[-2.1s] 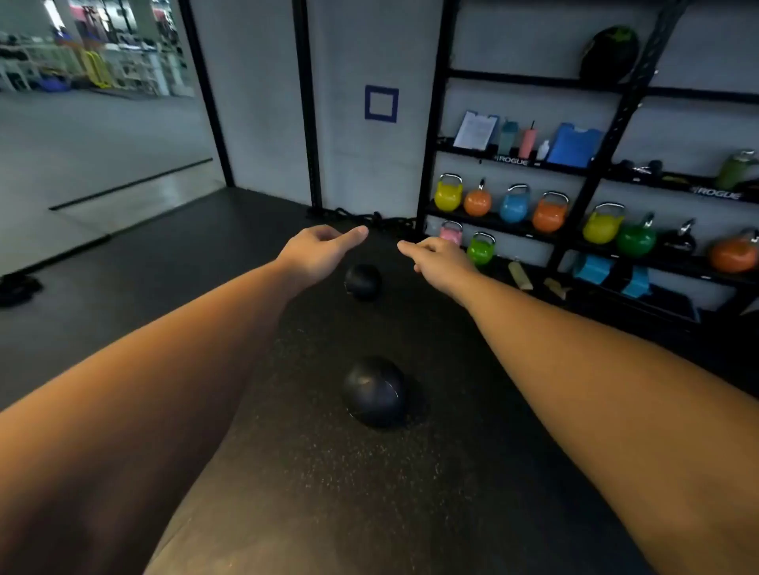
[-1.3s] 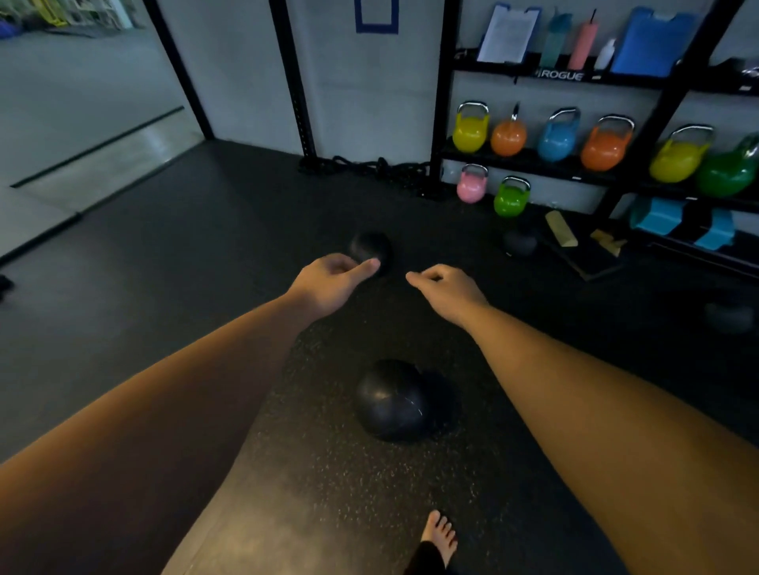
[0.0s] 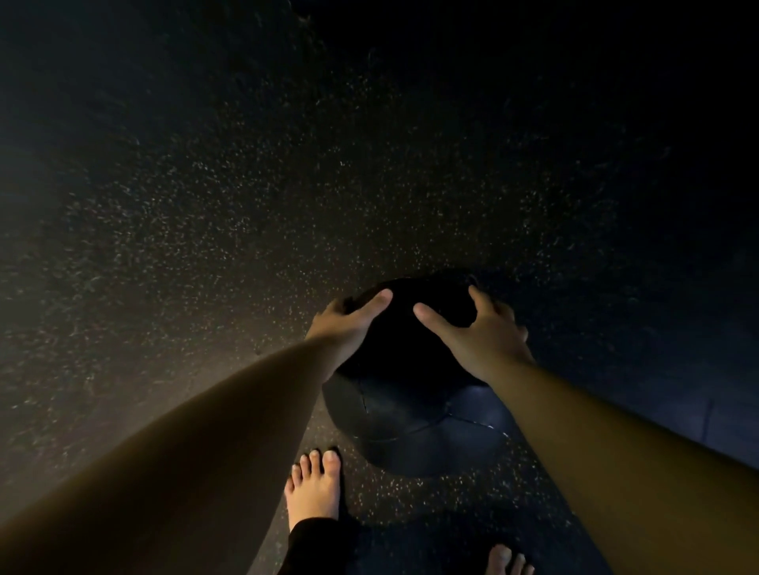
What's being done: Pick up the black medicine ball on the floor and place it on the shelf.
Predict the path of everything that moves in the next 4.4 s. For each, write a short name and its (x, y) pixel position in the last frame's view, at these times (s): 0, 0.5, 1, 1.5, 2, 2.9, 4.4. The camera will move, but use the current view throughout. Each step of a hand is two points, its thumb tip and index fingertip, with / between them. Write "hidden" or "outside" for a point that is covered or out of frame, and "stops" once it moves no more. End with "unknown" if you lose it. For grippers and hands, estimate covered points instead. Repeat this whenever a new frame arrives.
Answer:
large black medicine ball: (417, 373) (419, 342) hidden hidden hidden hidden hidden
left hand: (318, 367)/(305, 371) (299, 413)/(292, 398) unknown
right hand: (420, 307)/(472, 283) (446, 294)/(502, 259) unknown

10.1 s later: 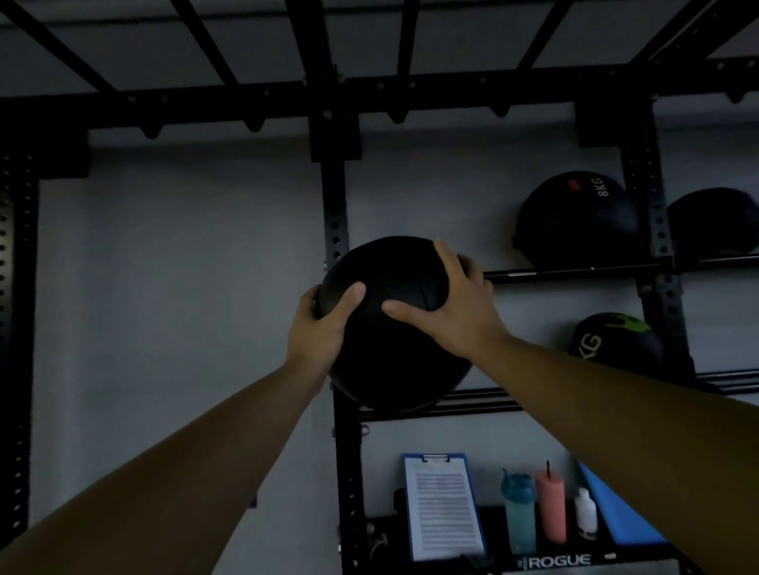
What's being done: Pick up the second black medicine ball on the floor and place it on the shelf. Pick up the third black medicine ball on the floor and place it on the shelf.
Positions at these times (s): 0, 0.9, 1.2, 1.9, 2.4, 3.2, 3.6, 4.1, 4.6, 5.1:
black 2 kg medicine ball: (397, 322) (395, 240) (393, 240) (396, 249) stops
left hand: (362, 286)/(334, 282) (385, 222)/(364, 218) (391, 237)/(364, 211) (400, 245)/(381, 227) (382, 267)/(376, 259) (562, 305)/(543, 292) outside outside outside outside
right hand: (386, 305)/(438, 238) (395, 227)/(421, 199) (400, 201)/(404, 209) (409, 244)/(420, 227) (406, 244)/(417, 251) (574, 288)/(597, 298) outside outside outside outside

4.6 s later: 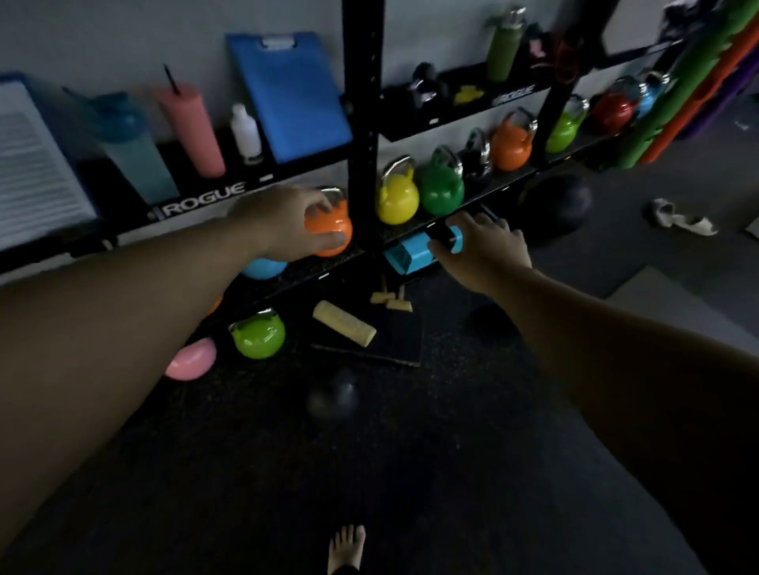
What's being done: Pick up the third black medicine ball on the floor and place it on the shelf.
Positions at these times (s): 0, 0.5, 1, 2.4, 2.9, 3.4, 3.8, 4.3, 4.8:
small black medicine ball: (332, 397) (332, 397) (332, 397) (280, 225) outside outside outside outside outside
left hand: (349, 244)/(331, 218) (315, 310)/(293, 305) (316, 368)/(302, 372) (275, 208)/(243, 223) outside outside outside outside outside
right hand: (429, 241)/(450, 223) (362, 291)/(366, 276) (328, 373)/(330, 353) (285, 219)/(292, 182) outside outside outside outside outside

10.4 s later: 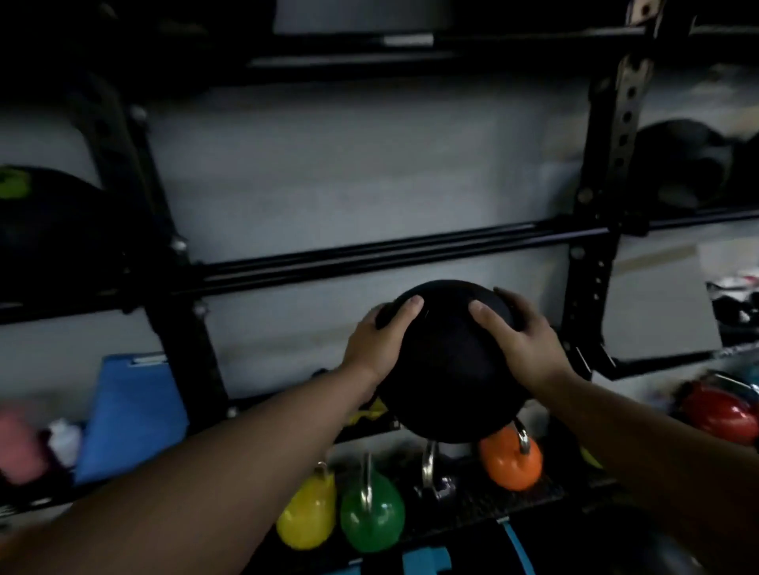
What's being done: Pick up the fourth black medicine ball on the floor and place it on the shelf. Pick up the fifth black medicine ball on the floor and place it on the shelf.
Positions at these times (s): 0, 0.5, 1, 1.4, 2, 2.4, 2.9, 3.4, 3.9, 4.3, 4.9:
small black ribbed medicine ball: (451, 362) (261, 214) (228, 219) (215, 225) (200, 213) (200, 213) hidden hidden hidden hidden hidden
left hand: (419, 299)/(414, 310) (234, 143)/(247, 166) (252, 199)/(253, 185) (225, 208)/(227, 196) (308, 234)/(312, 220) (709, 269)/(662, 234) outside (739, 368)/(712, 339) (697, 369)/(679, 358) (725, 414)/(695, 407) (650, 532)/(626, 511)
right hand: (475, 304)/(489, 286) (289, 151)/(330, 142) (237, 192)/(257, 179) (219, 198)/(226, 190) (373, 223)/(390, 199) outside outside outside outside outside (691, 542)/(711, 547)

